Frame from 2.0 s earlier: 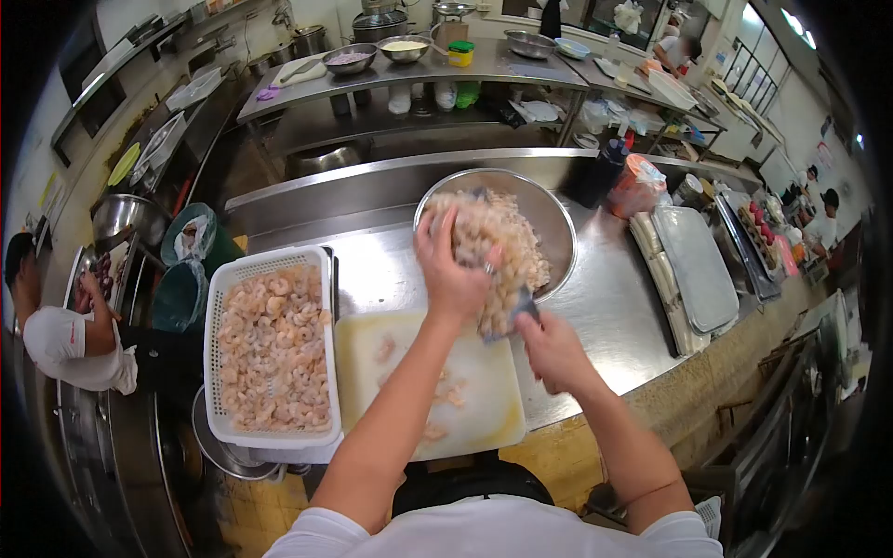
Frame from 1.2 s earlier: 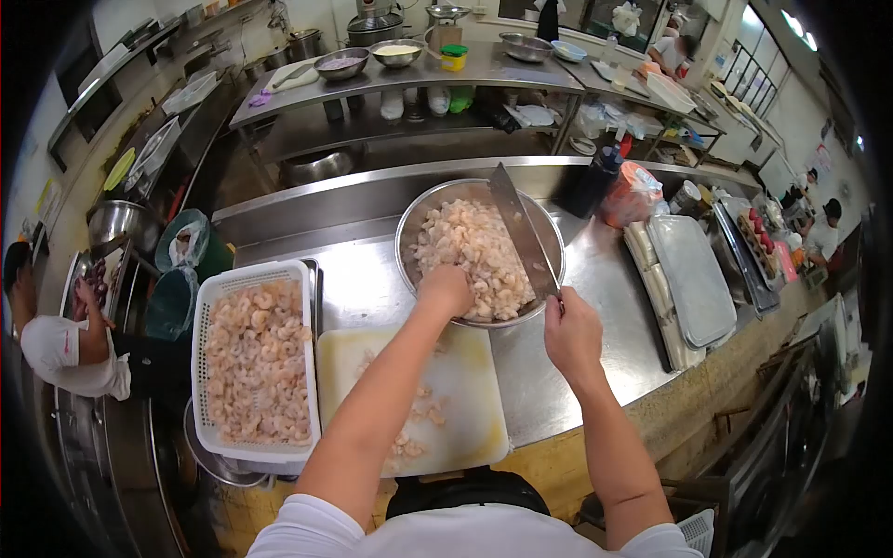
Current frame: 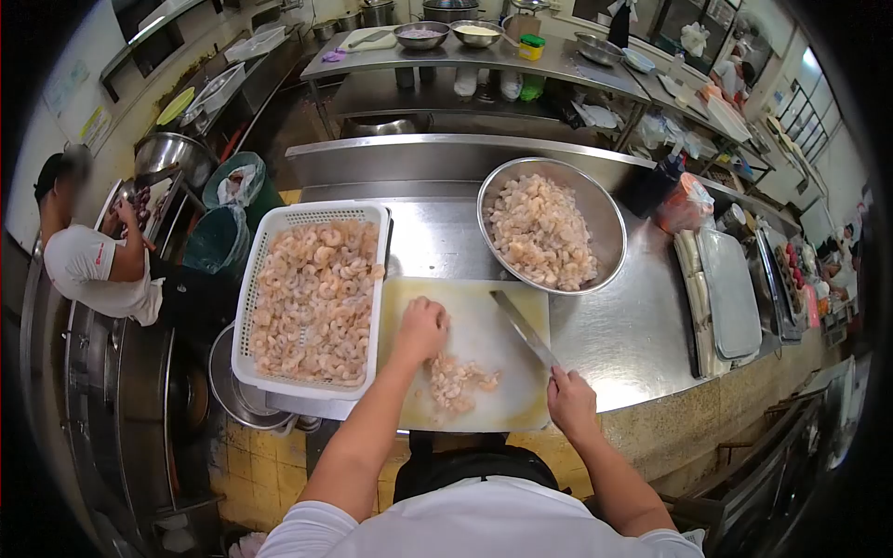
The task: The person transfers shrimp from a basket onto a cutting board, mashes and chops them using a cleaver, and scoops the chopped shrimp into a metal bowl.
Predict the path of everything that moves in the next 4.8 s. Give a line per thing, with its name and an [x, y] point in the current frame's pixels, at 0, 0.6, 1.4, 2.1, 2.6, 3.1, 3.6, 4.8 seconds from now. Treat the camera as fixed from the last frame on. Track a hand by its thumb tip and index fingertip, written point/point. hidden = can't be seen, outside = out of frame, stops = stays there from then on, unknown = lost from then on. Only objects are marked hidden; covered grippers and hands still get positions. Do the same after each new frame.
steel cleaver: [527, 332] [465, 373] [534, 396] [457, 388] [586, 265] [627, 235] [609, 274] [574, 319]
small pile of chopped shrimp: [458, 382] [448, 389] [462, 383] [457, 362] [573, 217] hidden hidden hidden
left hand: [445, 320]/[441, 315] [409, 369]/[401, 356] [462, 390]/[434, 339] [471, 378]/[441, 334] [591, 220]/[560, 180] [562, 207]/[557, 197] [475, 260]/[472, 258] [468, 208]/[466, 202]
right hand: [553, 381]/[554, 371] [513, 409]/[513, 400] [546, 436]/[539, 453] [463, 423]/[458, 443] [584, 328]/[581, 345] [631, 298]/[628, 311] [614, 334]/[608, 349] [584, 381]/[582, 394]

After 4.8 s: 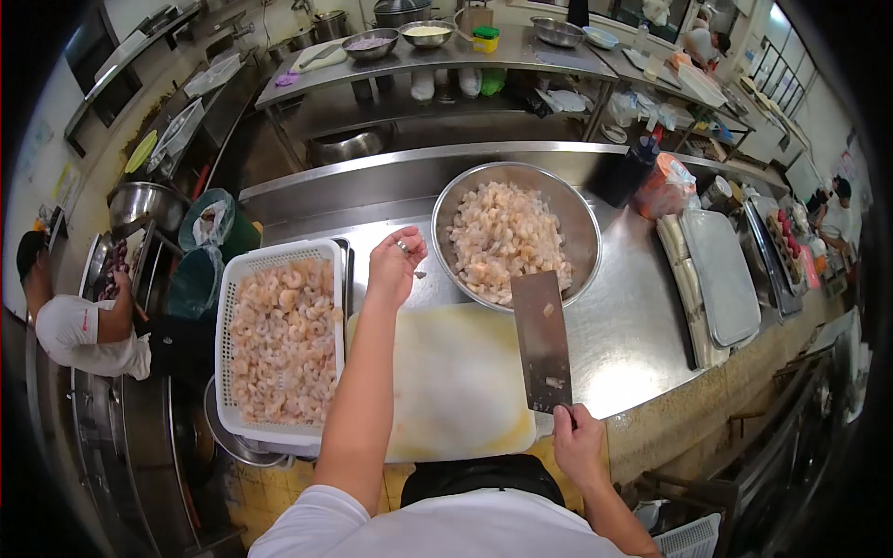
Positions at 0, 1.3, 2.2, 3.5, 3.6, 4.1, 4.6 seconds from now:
steel cleaver: [543, 343] [529, 351] [510, 371] [612, 347] [610, 341] [489, 374] [436, 399]
left hand: [415, 238]/[413, 230] [428, 314]/[424, 303] [431, 392]/[431, 391] [497, 274]/[497, 252] [505, 274]/[505, 256] [308, 352]/[284, 342] [258, 322]/[243, 303]
right hand: [558, 409]/[559, 421] [546, 417]/[546, 424] [527, 428]/[529, 442] [615, 412]/[611, 422] [612, 409]/[608, 420] [514, 432]/[515, 442] [462, 454]/[469, 466]

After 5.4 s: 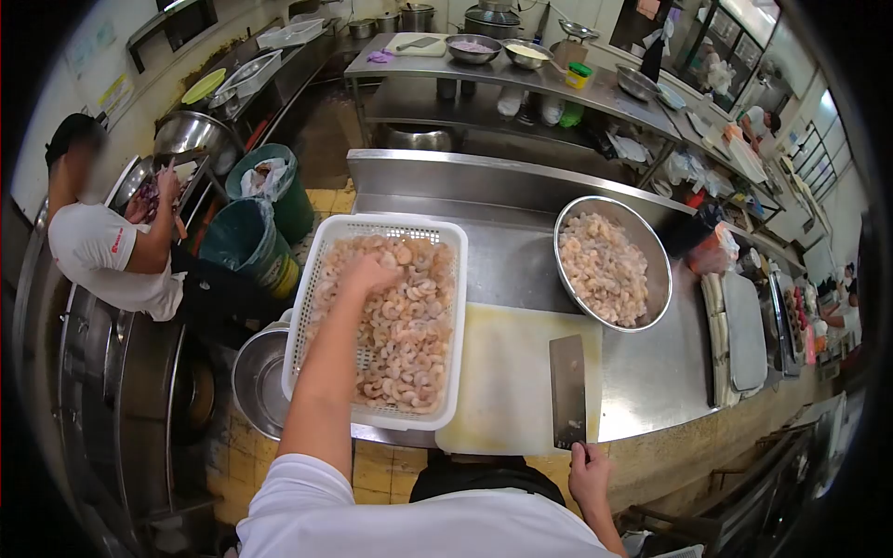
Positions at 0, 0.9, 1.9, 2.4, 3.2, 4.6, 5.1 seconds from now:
steel cleaver: [568, 393] [557, 385] [568, 373] [562, 379] [569, 378] [575, 384] [579, 384]
batch of peeled shrimp: [385, 268] [418, 345] [523, 375] stops
handful of peeled shrimp: hidden hidden hidden [415, 377] [513, 376] hidden hidden
left hand: [395, 276]/[380, 251] [440, 338]/[439, 339] [457, 339]/[448, 330] [433, 361]/[436, 366] [531, 355]/[528, 347] [520, 350]/[512, 331] [510, 414]/[477, 378]
right hand: [577, 444]/[576, 454] [571, 433]/[573, 442] [586, 420]/[588, 421] [579, 427]/[581, 430] [582, 430]/[584, 424] [587, 435]/[588, 426] [587, 437]/[590, 433]

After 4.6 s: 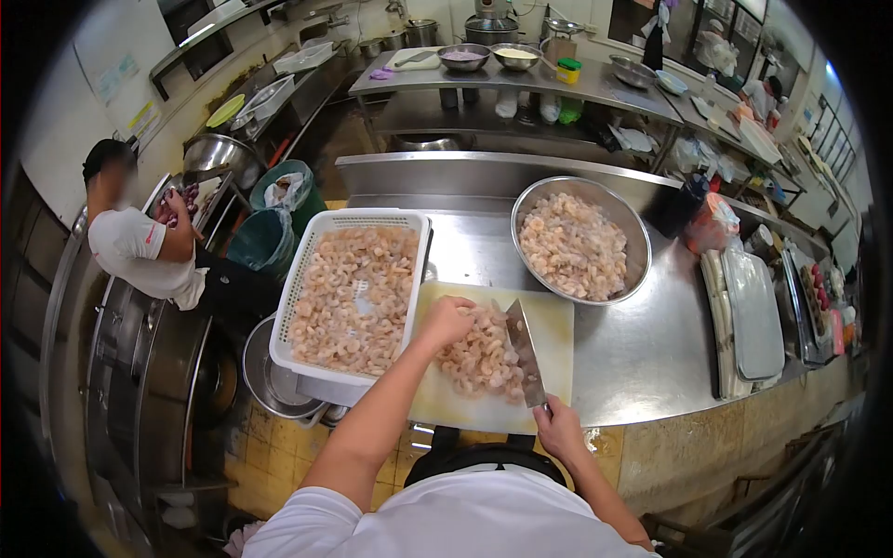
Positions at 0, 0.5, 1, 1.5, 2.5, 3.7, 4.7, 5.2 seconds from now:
steel cleaver: [526, 354] [529, 354] [520, 334] [526, 335] [528, 330] [512, 321] [493, 316] [509, 317]
left hand: [471, 320]/[467, 304] [464, 385]/[432, 347] [487, 324]/[477, 301] [495, 332]/[487, 312] [505, 342]/[506, 333] [495, 343]/[498, 341] [490, 345]/[490, 342] [486, 352]/[485, 345]
right hand: [538, 409]/[543, 401] [537, 411]/[544, 408] [531, 385]/[540, 388] [538, 388]/[544, 392] [547, 382]/[554, 385] [536, 372]/[543, 376] [518, 363]/[526, 366] [532, 364]/[539, 367]

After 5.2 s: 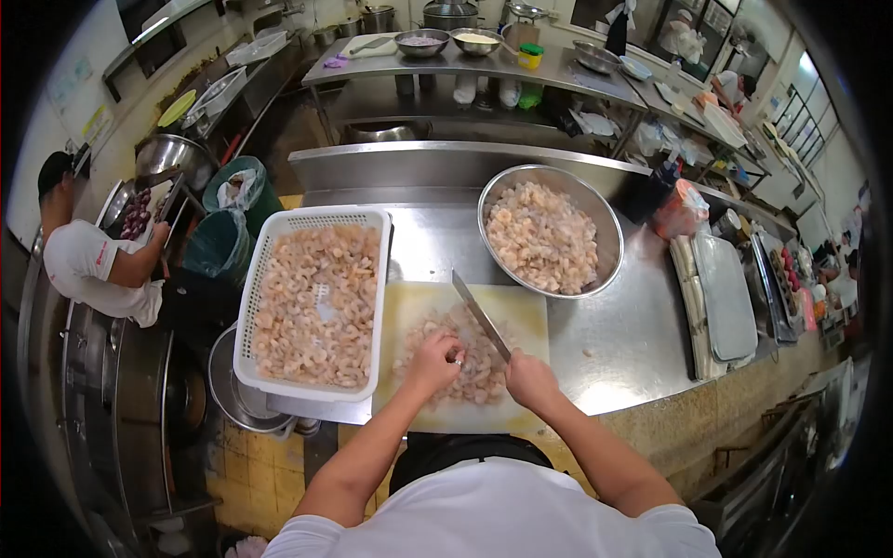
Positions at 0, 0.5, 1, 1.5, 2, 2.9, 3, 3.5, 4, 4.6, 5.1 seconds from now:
steel cleaver: [481, 317] [494, 316] [503, 323] [499, 333] [511, 338] [502, 336] [494, 334] [495, 329] [490, 324] [482, 329] [482, 330]
left hand: [461, 355]/[459, 348] [490, 390]/[489, 385] [500, 362]/[500, 355] [588, 358]/[590, 355] [603, 347]/[604, 346] [485, 380]/[487, 373] [486, 382]/[487, 376] [486, 385]/[485, 377] stops
right hand: [510, 364]/[517, 366] [523, 364]/[529, 367] [531, 375]/[533, 377] [531, 410]/[529, 407] [545, 411]/[546, 402] [526, 390]/[531, 389] [519, 386]/[525, 387] [518, 373]/[526, 375] [514, 378]/[521, 380] stops

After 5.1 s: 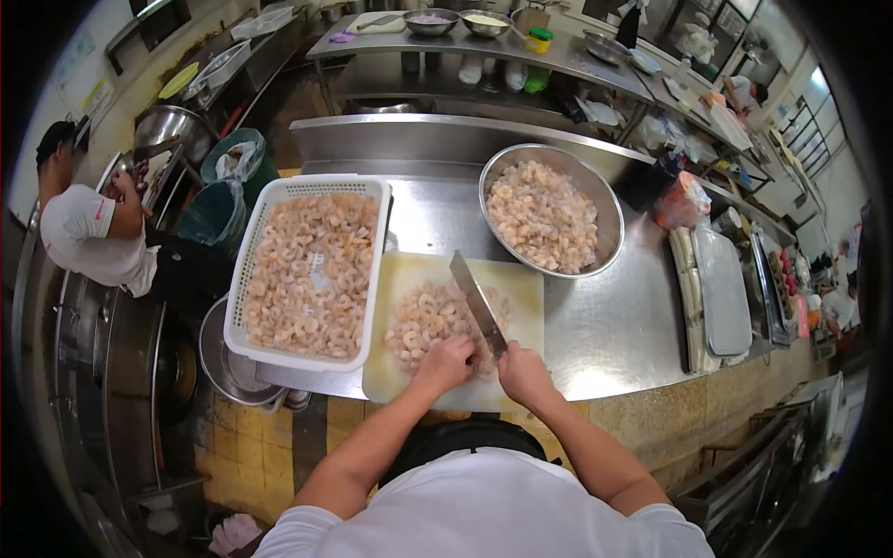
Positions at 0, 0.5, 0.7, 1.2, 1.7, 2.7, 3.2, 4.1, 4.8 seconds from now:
steel cleaver: [479, 304] [483, 301] [486, 293] [481, 307] [482, 306] [489, 304] [501, 304] [518, 308] [500, 312]
left hand: [474, 359]/[473, 354] [469, 358]/[468, 353] [471, 355]/[468, 350] [470, 354]/[466, 350] [471, 351]/[466, 350] [462, 334]/[457, 330] [463, 339]/[456, 337] [464, 288]/[459, 279] [477, 387]/[477, 378]
right hand: [503, 355]/[510, 357] [506, 350]/[514, 352] [507, 356]/[516, 359] [501, 369]/[509, 377] [501, 369]/[510, 379] [508, 364]/[518, 375] [517, 358]/[527, 369] [536, 364]/[543, 376] [521, 371]/[530, 383]

